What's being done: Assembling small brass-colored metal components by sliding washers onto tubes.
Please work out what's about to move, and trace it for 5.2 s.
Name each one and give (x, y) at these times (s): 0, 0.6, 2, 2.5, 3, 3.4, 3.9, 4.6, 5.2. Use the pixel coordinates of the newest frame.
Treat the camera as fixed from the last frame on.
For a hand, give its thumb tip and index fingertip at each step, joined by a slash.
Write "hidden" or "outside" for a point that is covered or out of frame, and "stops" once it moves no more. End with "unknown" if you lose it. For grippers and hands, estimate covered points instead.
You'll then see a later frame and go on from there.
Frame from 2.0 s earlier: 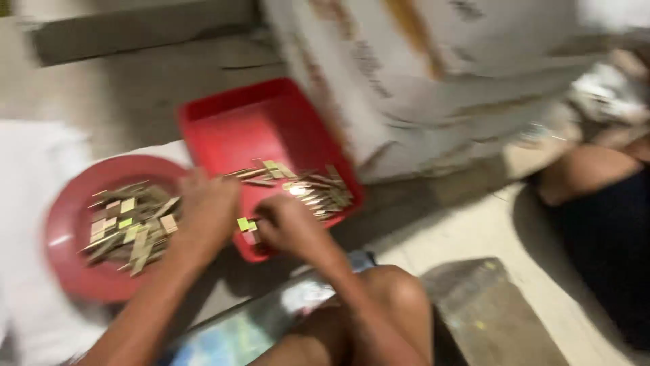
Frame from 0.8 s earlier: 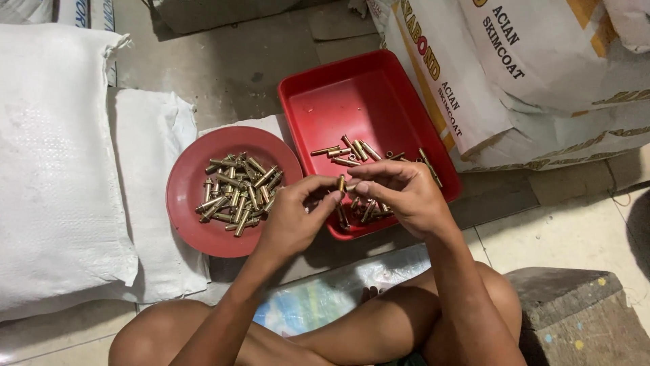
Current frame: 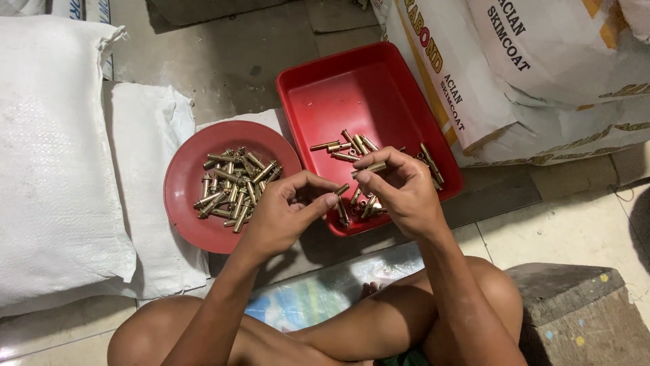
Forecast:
brass threaded bolt: (339, 191) (319, 191) hidden hidden hidden hidden hidden hidden hidden
brass sleeve tube: (370, 169) (338, 185) (341, 194) (338, 195) (337, 192) (307, 169) (309, 172) (335, 191) (334, 202)
left hand: (333, 200)/(335, 188) (314, 180)/(324, 167) (336, 200)/(341, 189) (344, 209)/(341, 198) (331, 205)/(335, 202) (306, 184)/(308, 180) (305, 189)/(310, 182) (318, 207)/(326, 199) (316, 210)/(322, 203)
right hand: (360, 176)/(358, 165) (358, 174)/(335, 166) (349, 179)/(335, 188) (347, 180)/(332, 183) (345, 180)/(328, 174) (345, 198)/(336, 186) (340, 200)/(341, 188) (345, 192)/(348, 180) (349, 204)/(353, 195)

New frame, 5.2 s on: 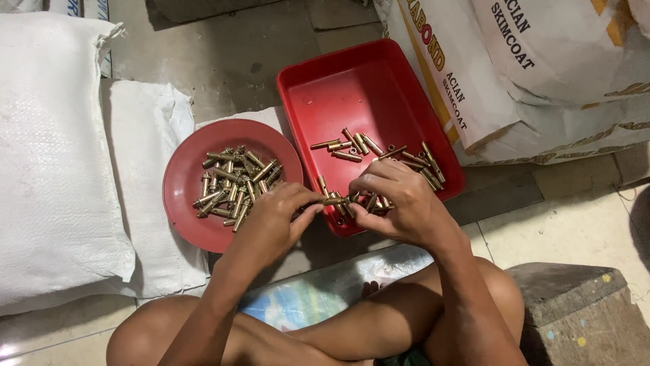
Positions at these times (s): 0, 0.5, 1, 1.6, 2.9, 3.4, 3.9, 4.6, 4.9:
brass sleeve tube: (335, 201) (335, 201) (338, 202) (339, 202) (304, 163) (333, 181) (323, 172) (350, 201) (348, 207)
left hand: (317, 209)/(323, 202) (322, 208)/(326, 199) (323, 211)/(329, 202) (323, 213)/(329, 205) (303, 179)/(312, 182) (321, 192)/(323, 183) (320, 190)/(327, 190) (345, 217)/(349, 218) (343, 217)/(345, 228)
right hand: (350, 203)/(354, 194) (354, 198)/(365, 211) (354, 203)/(356, 202) (360, 205)/(348, 201) (376, 196)/(375, 185) (369, 194)/(376, 185) (372, 195)/(376, 187) (355, 198)/(359, 191) (356, 199)/(361, 195)

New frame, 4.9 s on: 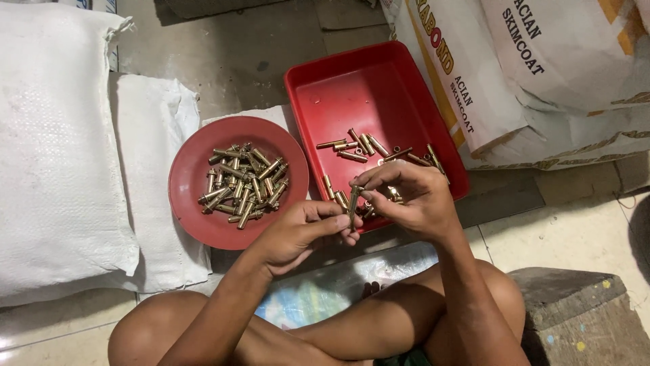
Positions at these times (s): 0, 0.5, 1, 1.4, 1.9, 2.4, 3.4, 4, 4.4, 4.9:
brass sleeve tube: (353, 203) (354, 210) (346, 195) (342, 192) (332, 182) (337, 189) (339, 190) stops
brass flat washer: (356, 188) (356, 195) (356, 191) (348, 186) (339, 177) (345, 187) (348, 189) (350, 188) (352, 192) (352, 193)
left hand: (348, 214)/(350, 225) (349, 224)/(353, 231) (334, 207)/(339, 195) (330, 210)/(336, 200) (317, 196)/(324, 188) (320, 200)/(325, 191) (323, 200)/(328, 191) stops
right hand: (361, 195)/(366, 192) (363, 201)/(366, 195) (350, 203)/(353, 178) (372, 177)/(355, 183) (365, 212)/(366, 201) (356, 194)/(353, 183) (354, 193)/(352, 184) (370, 181)/(366, 178) (360, 202)/(355, 173) (359, 197)/(361, 204)

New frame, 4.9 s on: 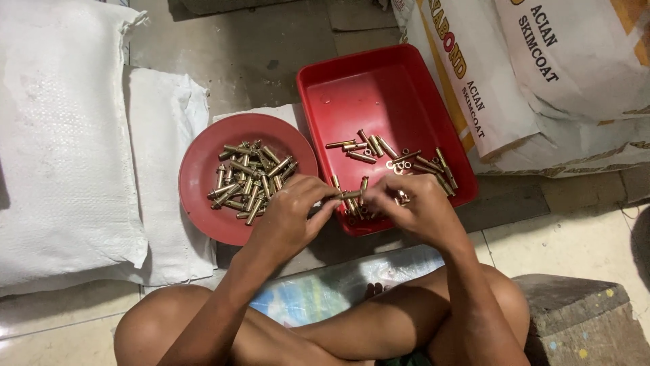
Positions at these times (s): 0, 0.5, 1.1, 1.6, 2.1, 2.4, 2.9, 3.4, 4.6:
brass sleeve tube: (350, 194) (349, 189) (360, 199) (304, 181) hidden hidden hidden hidden hidden
brass flat washer: (362, 193) (366, 190) (368, 199) (322, 181) hidden hidden hidden hidden hidden
small brass nut: (366, 193) (370, 190) (373, 199) (325, 182) hidden hidden hidden hidden hidden
left hand: (335, 203)/(337, 194) (344, 197)/(346, 187) (348, 203)/(354, 195) (296, 186)/(298, 176) (343, 204)/(348, 185) (341, 199)/(347, 185) (340, 188)/(349, 177) (353, 195)/(352, 168) (335, 180)/(336, 163)
right hand: (369, 198)/(370, 205) (369, 203)/(365, 185) (371, 208)/(364, 193) (324, 199)/(320, 172) (352, 210)/(358, 190) (349, 207)/(356, 192) (346, 207)/(353, 194) (358, 175)/(358, 160) (367, 173)/(365, 164)

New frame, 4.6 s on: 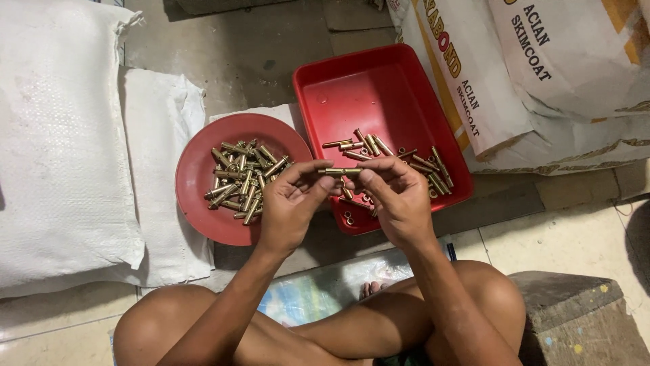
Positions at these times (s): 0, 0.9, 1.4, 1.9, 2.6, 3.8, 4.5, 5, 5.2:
brass sleeve tube with bolt: (339, 172) (341, 212) (343, 203) (337, 207) (337, 185) (324, 173) (332, 179) (340, 188) (342, 190)
left hand: (331, 180)/(331, 163) (344, 192)/(347, 196) (342, 204)/(342, 216) (337, 206)/(342, 207) (336, 200)/(339, 189) (327, 188)/(338, 190) (332, 194)/(331, 186) (337, 202)/(338, 192) (340, 205)/(341, 194)
right hand: (363, 173)/(361, 164) (335, 230)/(338, 179) (340, 218)/(338, 183) (345, 218)/(337, 188) (366, 207)/(366, 198) (372, 205)/(371, 199) (354, 220)/(350, 203) (415, 181)/(411, 162) (403, 199)/(401, 164)

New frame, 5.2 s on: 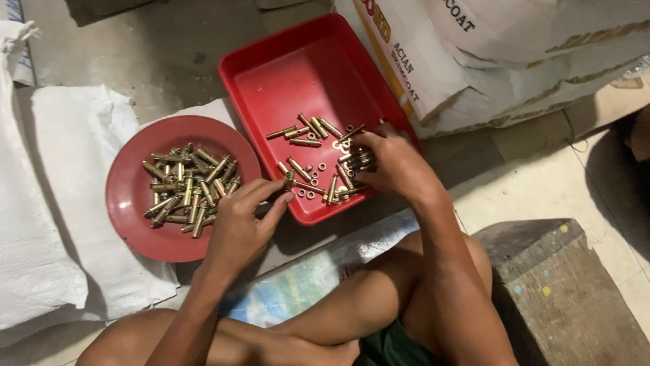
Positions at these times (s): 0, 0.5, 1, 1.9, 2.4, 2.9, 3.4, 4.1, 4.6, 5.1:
brass sleeve tube with bolt: (288, 182) (285, 178) (290, 183) (289, 182) (288, 181) (301, 193) (294, 184) (294, 189) (280, 178) (274, 183)
brass flat washer: hidden hidden hidden hidden hidden hidden hidden (299, 184) (283, 175) (281, 183)
left hand: (288, 198)/(288, 185) (291, 198)/(289, 194) (294, 200)/(292, 196) (291, 196)/(290, 186) (290, 196)/(288, 185) (294, 203)/(298, 191) (298, 206)/(303, 202) (287, 201)/(293, 190) (272, 192)/(279, 178) (264, 190)/(270, 176)
right hand: (360, 180)/(354, 144) (335, 159)/(330, 141) (339, 163)/(336, 153) (331, 184)/(331, 177) (352, 157)/(344, 146) (332, 182)/(331, 175) (322, 190)/(328, 181) (308, 183)/(303, 175) (293, 189)/(286, 150) (307, 202)/(304, 183)

